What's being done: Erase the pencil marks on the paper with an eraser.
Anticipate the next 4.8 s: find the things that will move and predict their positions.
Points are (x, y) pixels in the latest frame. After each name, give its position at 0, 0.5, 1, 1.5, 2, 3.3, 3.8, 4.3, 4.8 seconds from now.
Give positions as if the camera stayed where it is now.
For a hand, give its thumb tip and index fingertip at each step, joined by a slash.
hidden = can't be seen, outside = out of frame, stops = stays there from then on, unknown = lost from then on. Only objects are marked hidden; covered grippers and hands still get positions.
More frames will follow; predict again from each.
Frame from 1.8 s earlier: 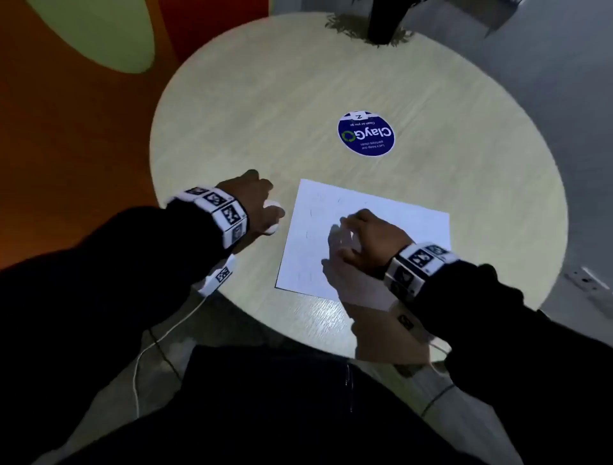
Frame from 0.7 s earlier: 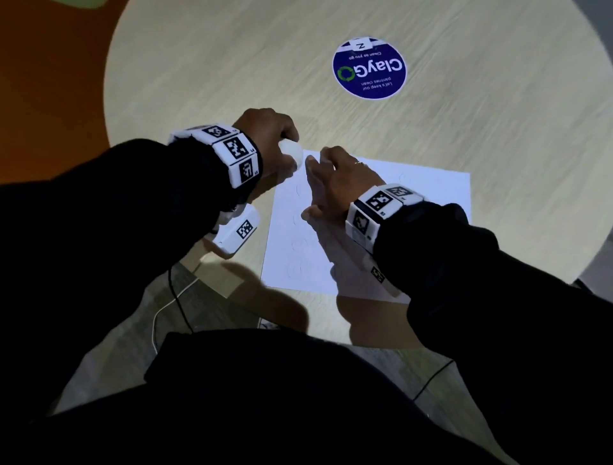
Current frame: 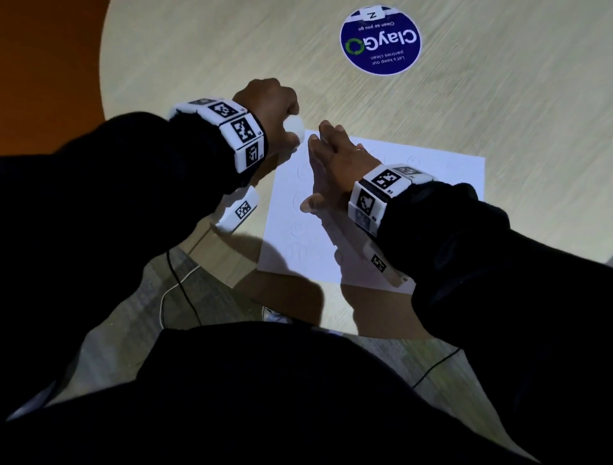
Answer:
white eraser: (294, 128) (298, 142) (293, 165) (291, 149) (291, 171) (288, 146) (297, 165) (297, 153) (298, 168)
left hand: (296, 140)/(291, 112) (300, 147)/(295, 118) (294, 172)/(291, 141) (294, 166)/(289, 135) (293, 179)/(288, 149) (290, 155)/(283, 126) (300, 173)/(298, 143) stops

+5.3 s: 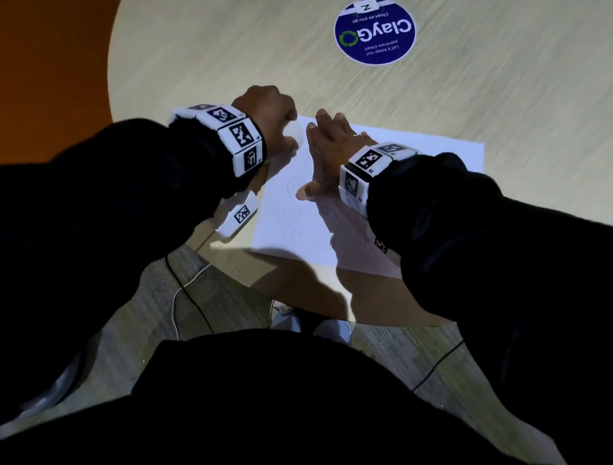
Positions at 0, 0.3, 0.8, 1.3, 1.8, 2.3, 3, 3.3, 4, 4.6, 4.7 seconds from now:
white eraser: (293, 133) (292, 134) (297, 161) (293, 130) (287, 138) (296, 149) (297, 135) (294, 132) (298, 136) (303, 152) (302, 147)
left hand: (297, 153)/(290, 124) (296, 148)/(290, 119) (300, 166)/(296, 137) (298, 145)/(290, 116) (289, 156)/(284, 127) (299, 158)/(295, 130) (300, 136)/(294, 111) (299, 138)/(292, 114) (301, 139)/(294, 114) (305, 159)/(296, 137) (305, 156)/(296, 133)
right hand: (299, 193)/(312, 122) (297, 196)/(312, 122) (298, 192)/(314, 121) (296, 194)/(313, 125) (298, 194)/(313, 124) (292, 193)/(314, 123) (298, 193)/(312, 122) (299, 194)/(313, 122) (285, 190)/(312, 124) (290, 192)/(312, 122) (297, 193)/(312, 121)

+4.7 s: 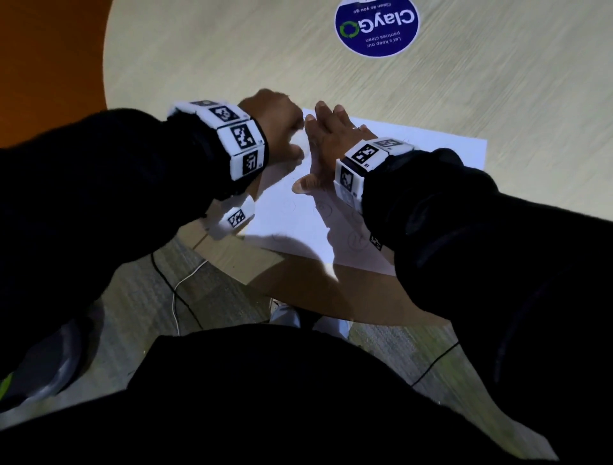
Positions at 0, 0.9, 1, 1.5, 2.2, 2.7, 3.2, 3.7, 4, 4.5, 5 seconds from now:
white eraser: (300, 141) (299, 146) (295, 131) (291, 119) (297, 127) (304, 128) (306, 127) (303, 110) (304, 108) (292, 106) (303, 129)
left hand: (303, 151)/(295, 127) (302, 151)/(295, 123) (298, 142)/(291, 117) (296, 128)/(284, 104) (300, 133)/(295, 107) (304, 128)/(298, 102) (308, 133)/(302, 105) (305, 119)/(297, 96) (305, 119)/(299, 95) (301, 117)/(292, 91) (304, 135)/(300, 106)
right hand: (294, 188)/(311, 114) (296, 188)/(311, 115) (295, 189)/(311, 117) (299, 194)/(321, 119) (297, 191)/(322, 111) stops

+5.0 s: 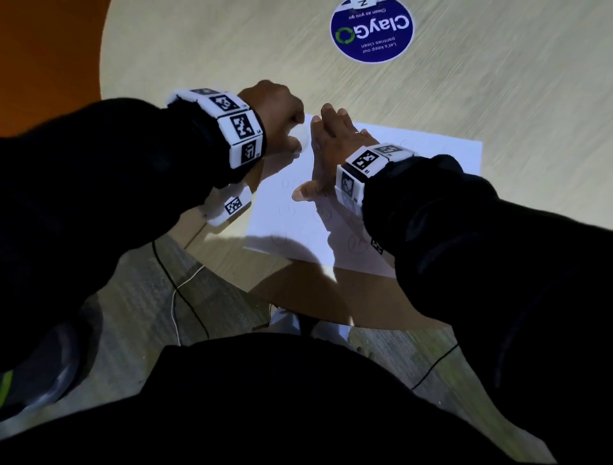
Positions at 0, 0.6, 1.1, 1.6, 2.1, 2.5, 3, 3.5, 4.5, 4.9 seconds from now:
white eraser: (300, 135) (289, 128) (296, 147) (300, 152) (300, 155) (310, 140) (305, 161) (311, 144) (305, 150) (305, 128)
white paper with pencil marks: (363, 191) (382, 187) (400, 175) (399, 175) (404, 162) (404, 155) (407, 155) (407, 155) (407, 155) (388, 190)
left hand: (301, 141)/(296, 112) (290, 136)/(286, 110) (297, 155)/(290, 129) (301, 157)/(302, 130) (303, 165)/(300, 137) (315, 150)/(313, 123) (305, 168)/(310, 141) (309, 158)/(312, 130) (303, 158)/(305, 133) (288, 133)/(307, 112)
right hand: (295, 198)/(319, 116) (310, 195)/(316, 118) (312, 181)/(338, 141) (309, 191)/(335, 124) (313, 190)/(329, 139) (312, 191)/(329, 125) (310, 192)/(329, 123) (309, 192)/(328, 125) (309, 191)/(329, 123) (320, 185)/(341, 145)

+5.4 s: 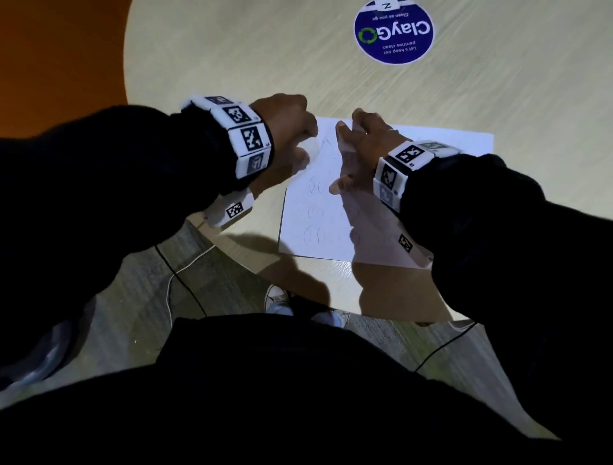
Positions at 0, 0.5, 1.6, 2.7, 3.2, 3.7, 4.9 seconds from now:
white eraser: (308, 150) (325, 136) (311, 165) (314, 139) (311, 150) (305, 173) (305, 150)
left hand: (302, 160)/(297, 144) (327, 149)/(322, 125) (310, 173)/(309, 153) (319, 151)/(314, 123) (312, 160)/(312, 130) (306, 186)/(306, 156) (308, 164)/(305, 136)
right hand: (333, 191)/(346, 132) (333, 188)/(345, 126) (328, 190)/(339, 136) (322, 204)/(336, 155) (321, 205)/(335, 145) (318, 213)/(333, 144) (318, 212)/(328, 149)

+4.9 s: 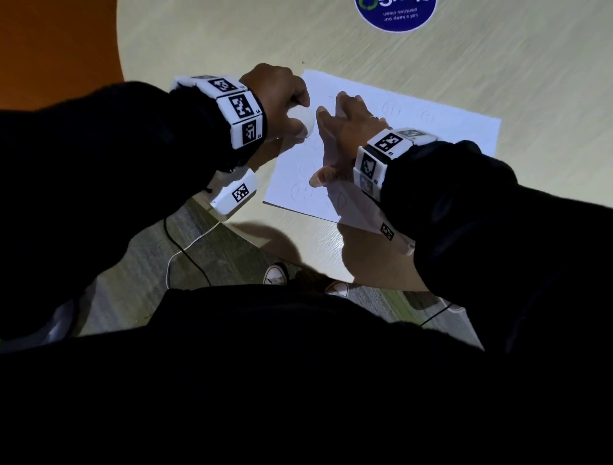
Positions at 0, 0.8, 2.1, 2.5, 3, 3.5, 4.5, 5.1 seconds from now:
white eraser: (302, 119) (300, 131) (298, 128) (299, 144) (303, 129) (300, 128) (298, 124) (303, 140)
left hand: (305, 133)/(302, 105) (301, 144)/(304, 117) (299, 139)/(300, 112) (302, 151)/(303, 122) (307, 139)/(305, 111) (303, 140)/(301, 113) (302, 136)/(299, 107) (307, 148)/(306, 121)
right hand: (313, 183)/(325, 119) (301, 177)/(320, 105) (302, 178)/(320, 109) (303, 177)/(322, 110) (302, 170)/(320, 110) (301, 169)/(321, 111) (298, 179)/(320, 110) (303, 180)/(321, 107)

